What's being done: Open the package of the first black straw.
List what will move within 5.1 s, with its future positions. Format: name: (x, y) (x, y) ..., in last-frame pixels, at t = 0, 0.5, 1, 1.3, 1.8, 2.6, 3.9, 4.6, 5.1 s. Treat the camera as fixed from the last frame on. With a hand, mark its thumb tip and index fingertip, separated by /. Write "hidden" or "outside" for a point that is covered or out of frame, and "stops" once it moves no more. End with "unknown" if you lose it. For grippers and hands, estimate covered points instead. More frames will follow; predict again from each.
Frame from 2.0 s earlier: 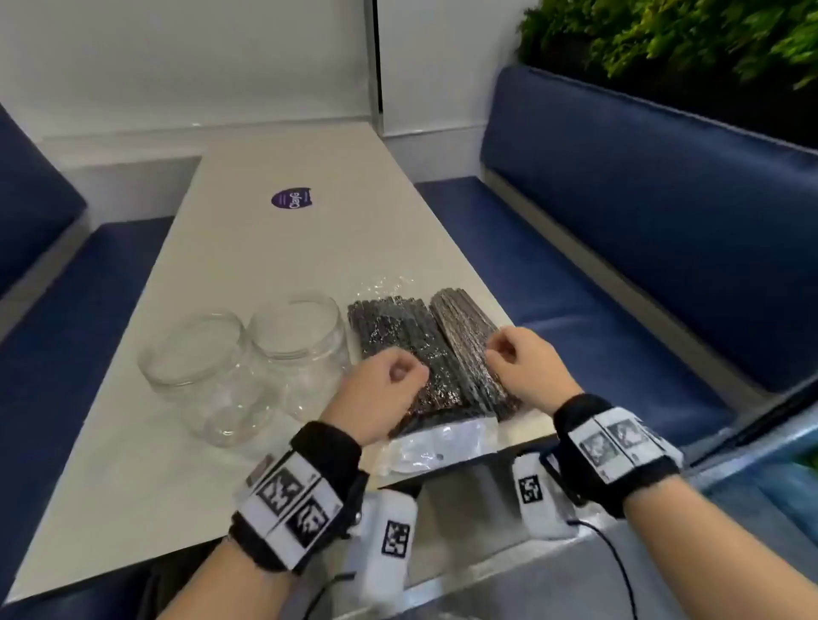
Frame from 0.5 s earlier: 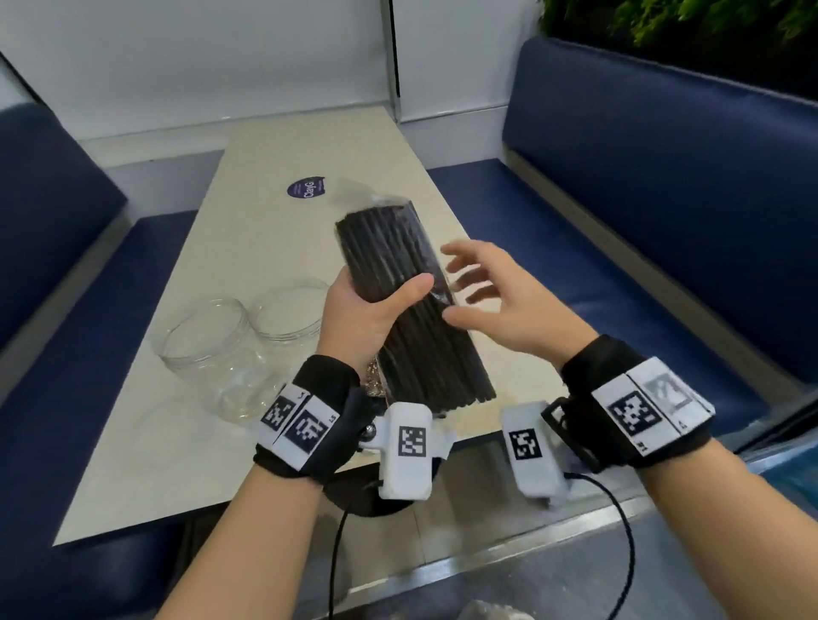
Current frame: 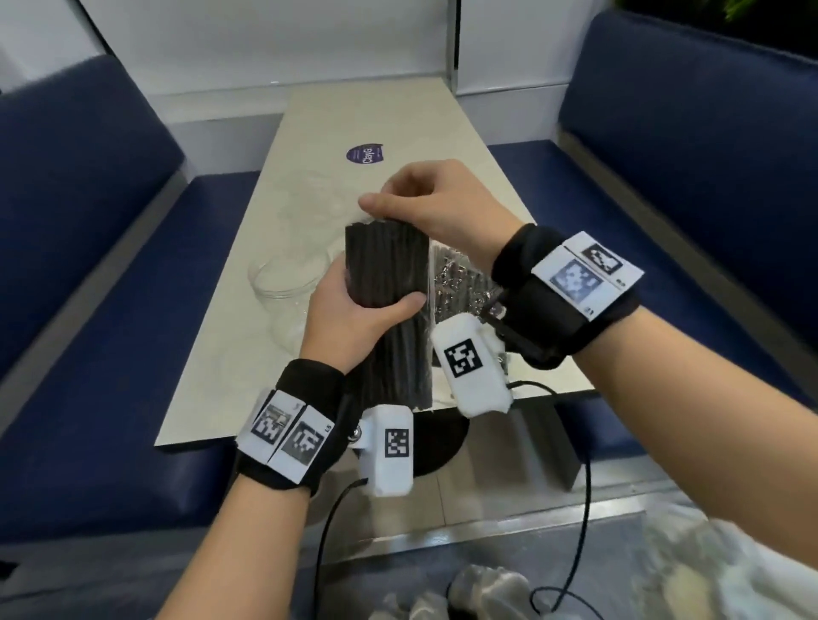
bundle of thin black straws: (390, 297) (351, 306) (351, 309) (351, 307) (358, 305) (350, 300) (330, 294) (329, 309) (337, 305)
plain clear plastic bag: (387, 262) (339, 234) (338, 236) (342, 233) (353, 229) (351, 221) (327, 245) (328, 274) (338, 294)
left hand: (422, 289)/(384, 249) (379, 289)/(342, 254) (380, 296)/(345, 264) (383, 293)/(345, 261) (386, 294)/(352, 264) (380, 299)/(338, 267) (371, 294)/(316, 233) (359, 327)/(332, 307) (369, 352)/(345, 330)
right hand: (357, 197)/(378, 212) (301, 185)/(320, 195) (324, 182)/(326, 193) (313, 198)/(330, 204) (341, 178)/(335, 199) (380, 129)/(340, 167) (315, 324)/(314, 280) (334, 377)/(336, 321) (314, 343)/(326, 273)

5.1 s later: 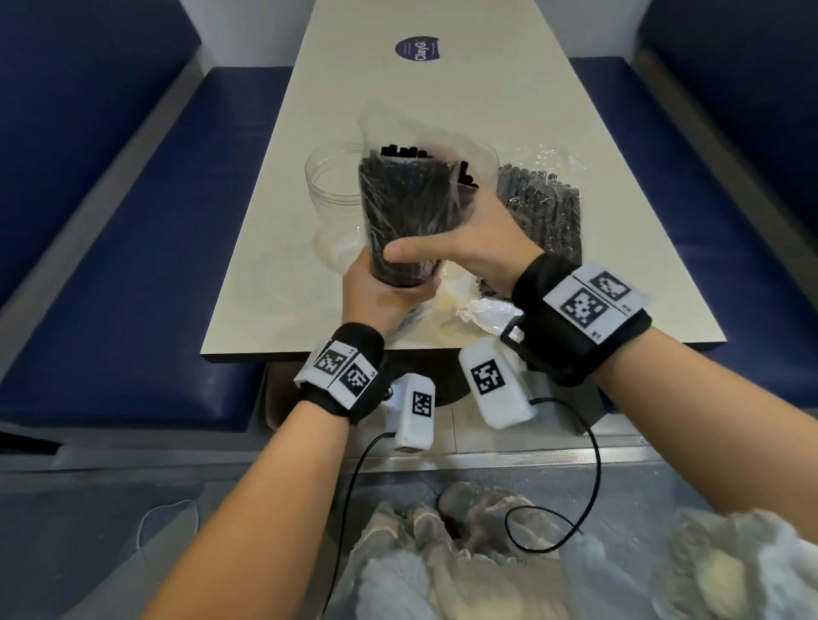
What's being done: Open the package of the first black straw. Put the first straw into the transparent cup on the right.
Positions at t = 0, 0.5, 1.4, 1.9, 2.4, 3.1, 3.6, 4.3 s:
bundle of thin black straws: (409, 217) (402, 217) (404, 216) (397, 219) (392, 202) (332, 120) (395, 129) (430, 95)
plain clear plastic bag: (412, 205) (399, 223) (396, 266) (391, 277) (383, 270) (315, 205) (334, 149) (376, 92)
left hand: (435, 276)/(407, 249) (436, 273)/(394, 225) (433, 275)/(407, 245) (428, 286)/(410, 262) (423, 285)/(401, 268) (347, 254)/(328, 244) (316, 204)/(298, 166) (324, 94)/(325, 65)
right hand: (393, 256)/(406, 174) (376, 252)/(382, 201) (381, 262)/(389, 220) (368, 266)/(386, 231) (395, 275)/(398, 213) (419, 217)/(464, 118) (417, 211)/(466, 119) (429, 215)/(456, 145)

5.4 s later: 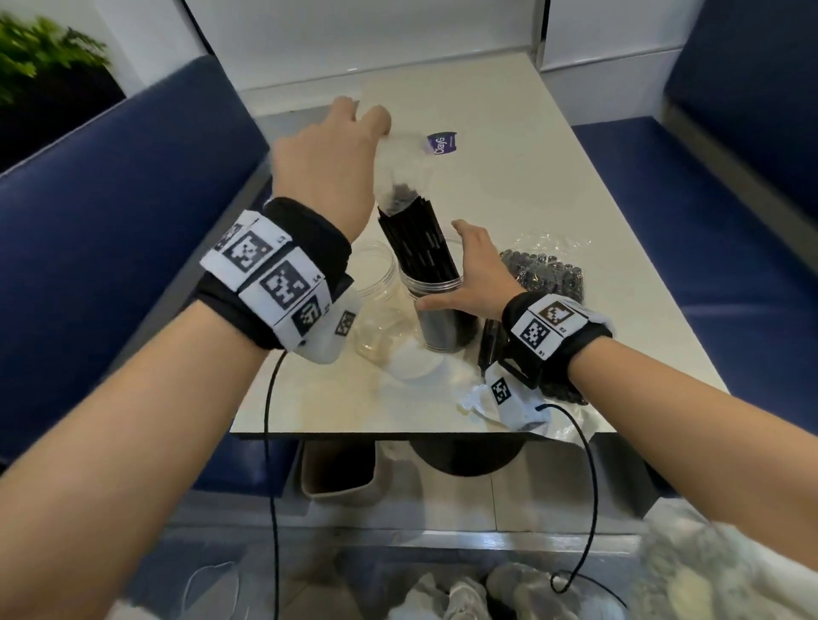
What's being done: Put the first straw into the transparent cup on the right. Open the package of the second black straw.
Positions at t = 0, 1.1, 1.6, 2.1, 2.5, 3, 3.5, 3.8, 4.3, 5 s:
plain clear plastic bag: (399, 173) (688, 346) (686, 328) (612, 317) (505, 343) (470, 324) stops
bundle of thick black straws: (537, 284) (537, 284) (579, 323) (501, 295) (392, 313) (389, 322) (362, 349) (336, 374) (318, 408) (352, 385)
printed clear plastic bag: (537, 286) (537, 286) (546, 331) (471, 257) (390, 279) (402, 287) (395, 315) (386, 328) (390, 363) (399, 373)
left hand: (342, 160)/(380, 116) (518, 333)/(499, 318) (568, 355)/(511, 336) (472, 361)/(421, 317) (407, 377)/(354, 338) (418, 382)/(369, 340) (420, 392)/(375, 334) (386, 351)/(318, 278) (351, 350)/(346, 355) (356, 324)/(335, 304)
right hand: (415, 304)/(454, 222) (641, 301)/(628, 289) (632, 337)/(625, 304) (578, 294)/(561, 267) (506, 330)/(499, 311) (496, 327)/(509, 283) (423, 294)/(426, 254) (417, 295)/(416, 288) (405, 269)/(389, 286) (388, 345)/(389, 251)

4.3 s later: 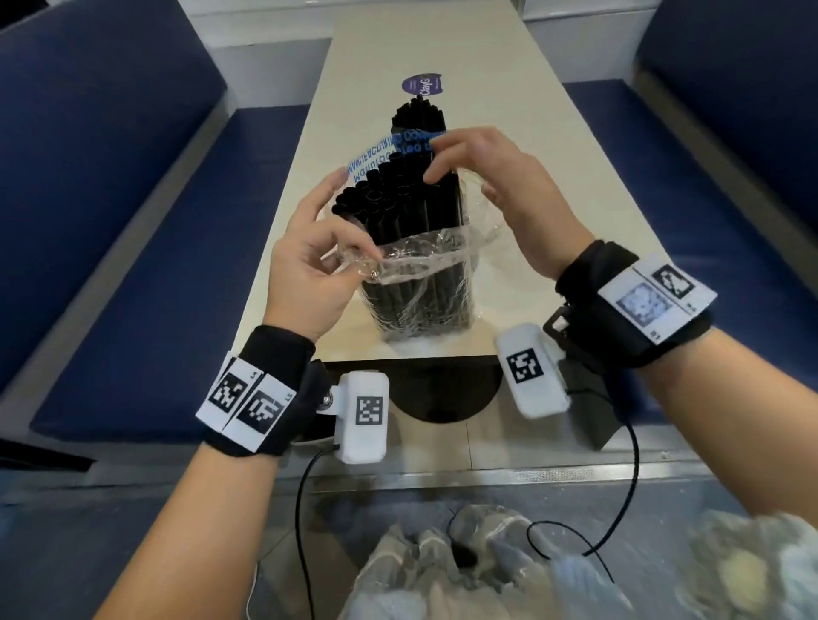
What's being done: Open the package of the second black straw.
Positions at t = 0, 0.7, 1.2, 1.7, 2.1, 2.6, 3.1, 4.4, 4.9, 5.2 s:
bundle of thick black straws: (412, 249) (414, 243) (411, 246) (409, 243) (409, 244) (406, 238) (406, 244) (391, 250) (359, 242) (320, 237)
printed clear plastic bag: (417, 271) (422, 286) (422, 287) (424, 290) (423, 291) (424, 291) (428, 307) (412, 325) (396, 333) (368, 334)
left hand: (374, 261)/(378, 256) (385, 227)/(367, 202) (419, 260)/(362, 181) (418, 266)/(370, 173) (417, 276)/(366, 187) (423, 262)/(376, 212) (440, 283)/(381, 235) (413, 303)/(367, 259) (405, 307)/(355, 257) (388, 309)/(335, 267)
right hand: (446, 161)/(426, 182) (413, 255)/(411, 160) (413, 259)/(395, 164) (417, 258)/(384, 169) (420, 259)/(378, 178) (402, 251)/(402, 176) (390, 269)/(407, 208) (382, 297)/(398, 245) (366, 300)/(376, 252) (344, 290)/(351, 246)

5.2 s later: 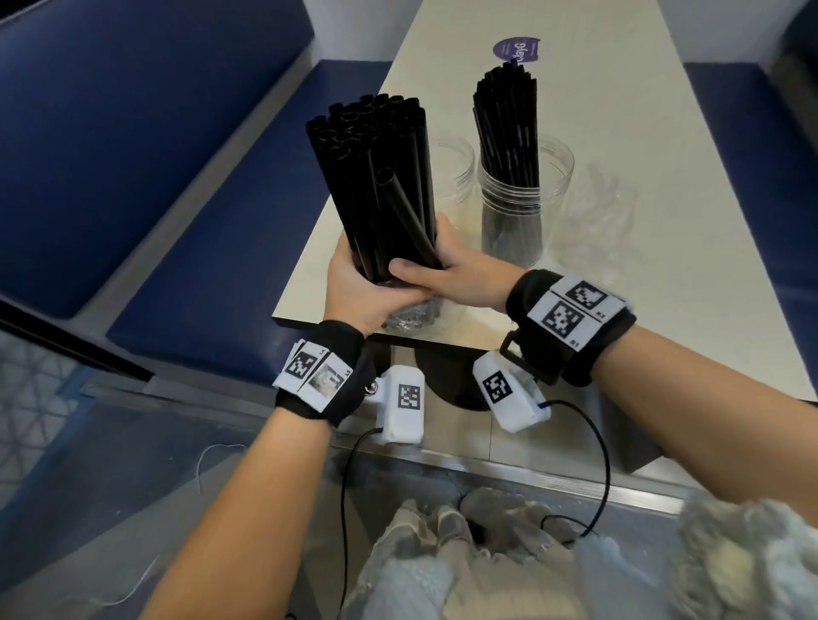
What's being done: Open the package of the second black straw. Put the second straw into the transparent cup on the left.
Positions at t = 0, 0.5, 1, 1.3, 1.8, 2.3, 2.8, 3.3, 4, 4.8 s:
bundle of thick black straws: (381, 205) (331, 186) (284, 183) (293, 174) (332, 163) (347, 135) (367, 121) (382, 125) (391, 150) (401, 180)
printed clear plastic bag: (412, 313) (377, 287) (329, 274) (306, 269) (264, 226) (254, 154) outside outside outside (372, 18)
transparent plastic cup: (450, 185) (450, 185) (410, 198) (407, 215) (418, 234) (419, 235) (422, 241) (422, 244) (426, 251) (417, 246)
left hand: (437, 291)/(391, 238) (378, 264)/(333, 224) (331, 250)/(279, 209) (316, 248)/(277, 190) (297, 220)/(300, 151) (295, 173)/(331, 107) (309, 127)/(348, 83) (356, 74)/(380, 58) unknown
right hand: (396, 264)/(410, 218) (345, 230)/(367, 183) (402, 191)/(406, 163) (377, 224)/(418, 137) (390, 238)/(453, 129) (389, 233)/(465, 128) (390, 240)/(442, 145) (386, 243)/(430, 168) (390, 239)/(439, 164) (373, 230)/(430, 157)

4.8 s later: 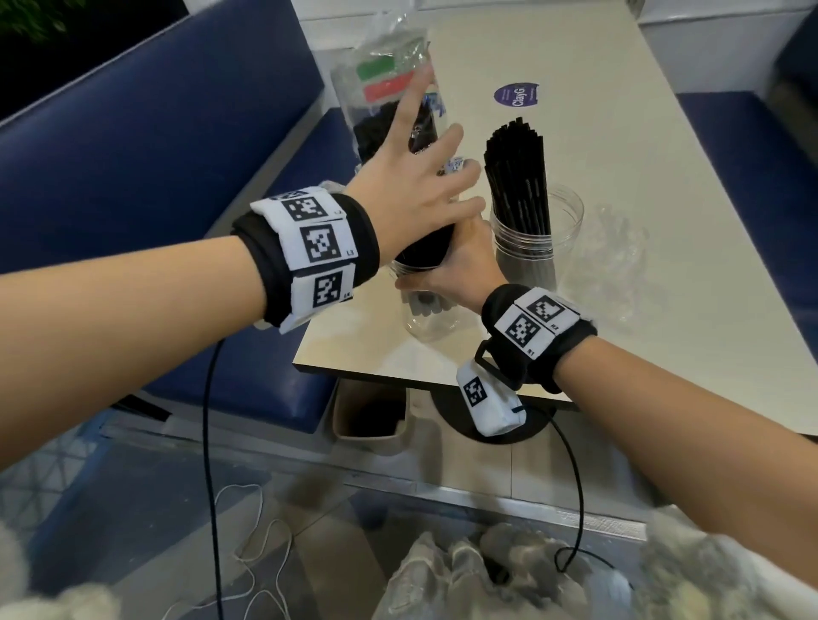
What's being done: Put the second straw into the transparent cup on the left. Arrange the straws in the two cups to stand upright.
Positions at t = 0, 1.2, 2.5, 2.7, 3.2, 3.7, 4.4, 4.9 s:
bundle of thin black straws: (523, 211) (523, 211) (523, 211) (526, 209) (525, 236) stops
printed clear plastic bag: (387, 96) (302, 175) (631, 256) (632, 266) (636, 248) (663, 229) (629, 259) (637, 268)
transparent plastic cup: (432, 291) (427, 265) stops
transparent plastic cup: (536, 243) (536, 243) (538, 245) (537, 245) (536, 274) (533, 275) stops
left hand: (382, 222)/(452, 194) (289, 174)/(261, 136) (576, 254)/(489, 215) (572, 252)/(497, 208) (564, 290)/(502, 232) (561, 292)/(499, 228) stops
right hand: (391, 281)/(443, 209) (396, 278)/(457, 174) (596, 286)/(581, 255) (582, 293)/(576, 274) (588, 269)/(593, 250) (615, 245)/(614, 230) (593, 301)/(572, 279) (576, 296)/(561, 283)

